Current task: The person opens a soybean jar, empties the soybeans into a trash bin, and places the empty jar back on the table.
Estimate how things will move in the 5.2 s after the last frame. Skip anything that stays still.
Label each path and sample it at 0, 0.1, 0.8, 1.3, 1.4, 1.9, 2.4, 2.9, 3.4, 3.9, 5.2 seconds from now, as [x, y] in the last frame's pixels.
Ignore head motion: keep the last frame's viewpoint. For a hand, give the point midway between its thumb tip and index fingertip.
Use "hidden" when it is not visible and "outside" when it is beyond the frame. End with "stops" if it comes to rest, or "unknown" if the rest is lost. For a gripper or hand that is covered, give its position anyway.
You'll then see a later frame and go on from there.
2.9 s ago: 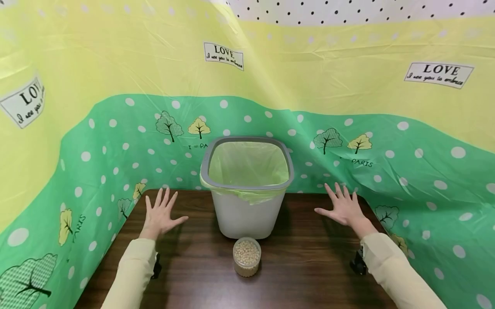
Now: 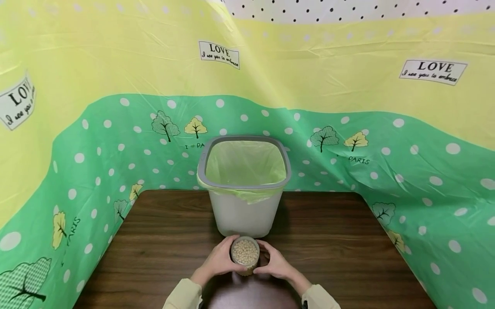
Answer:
clear plastic jar: [245, 257] [245, 257] [249, 254] [255, 241] [255, 240] [254, 237] [257, 235] [258, 237] [258, 240] [256, 242] [259, 233]
round translucent jar lid: [245, 251] [245, 251] [248, 249] [252, 235] [252, 234] [251, 230] [253, 227] [252, 229] [252, 232] [251, 232] [255, 223]
left hand: [251, 254] [251, 255] [255, 252] [257, 237] [257, 236] [256, 233] [255, 231] [257, 230] [254, 230] [257, 233] [252, 225]
right hand: [261, 256] [259, 258] [256, 256] [263, 241] [263, 240] [263, 236] [264, 233] [264, 235] [265, 238] [264, 239] [267, 230]

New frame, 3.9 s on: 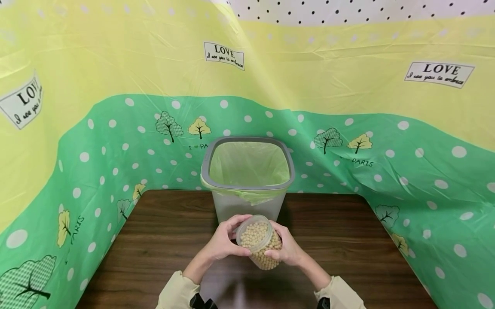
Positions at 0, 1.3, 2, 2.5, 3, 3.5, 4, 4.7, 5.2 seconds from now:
clear plastic jar: [260, 243] [263, 234] [262, 236] [263, 229] [264, 235] stops
round translucent jar lid: [254, 233] [259, 224] [258, 227] [260, 222] [261, 226] [259, 226] stops
left hand: [260, 234] [255, 227] stops
right hand: [267, 241] [271, 232] [270, 234] [272, 227] [274, 233] [270, 232] stops

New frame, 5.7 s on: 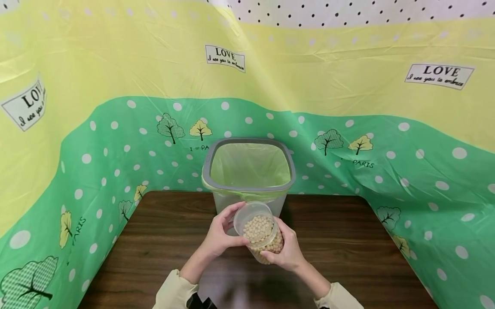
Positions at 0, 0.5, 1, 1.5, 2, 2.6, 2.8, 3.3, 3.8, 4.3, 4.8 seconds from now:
clear plastic jar: [263, 237] [266, 236] [268, 237] [270, 237] [272, 238] [272, 241] [272, 240] [272, 241] [273, 241] stops
round translucent jar lid: [254, 221] [236, 217] [221, 222] [205, 226] [196, 237] [195, 255] [196, 259] stops
left hand: [255, 222] [238, 219] [223, 224] [206, 229] [198, 238] [198, 255] [199, 260] [198, 263] [198, 266] [194, 258] [191, 230]
right hand: [270, 234] [274, 233] [276, 235] [278, 235] [279, 237] [280, 238] stops

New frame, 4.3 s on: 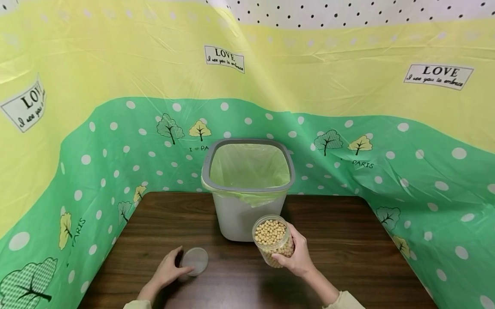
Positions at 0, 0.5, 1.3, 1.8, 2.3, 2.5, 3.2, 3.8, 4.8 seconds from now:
clear plastic jar: [273, 240] [275, 240] [277, 240] [276, 240] [274, 240] [274, 240] [276, 226] [284, 196] [298, 156]
left hand: [194, 258] [190, 231] [203, 185] [217, 177] [220, 174] stops

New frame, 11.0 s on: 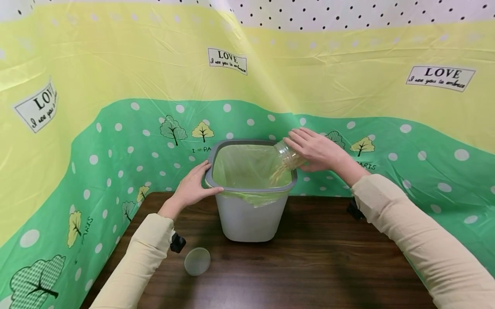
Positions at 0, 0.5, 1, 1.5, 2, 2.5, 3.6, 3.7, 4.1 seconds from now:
clear plastic jar: [292, 153] [291, 153] [289, 151] [301, 148] [317, 152] [325, 177] [314, 235] [315, 236] [319, 240]
right hand: [300, 155] [299, 154] [296, 151] [310, 150] [327, 153] [335, 177] [326, 233] [326, 235] [329, 242]

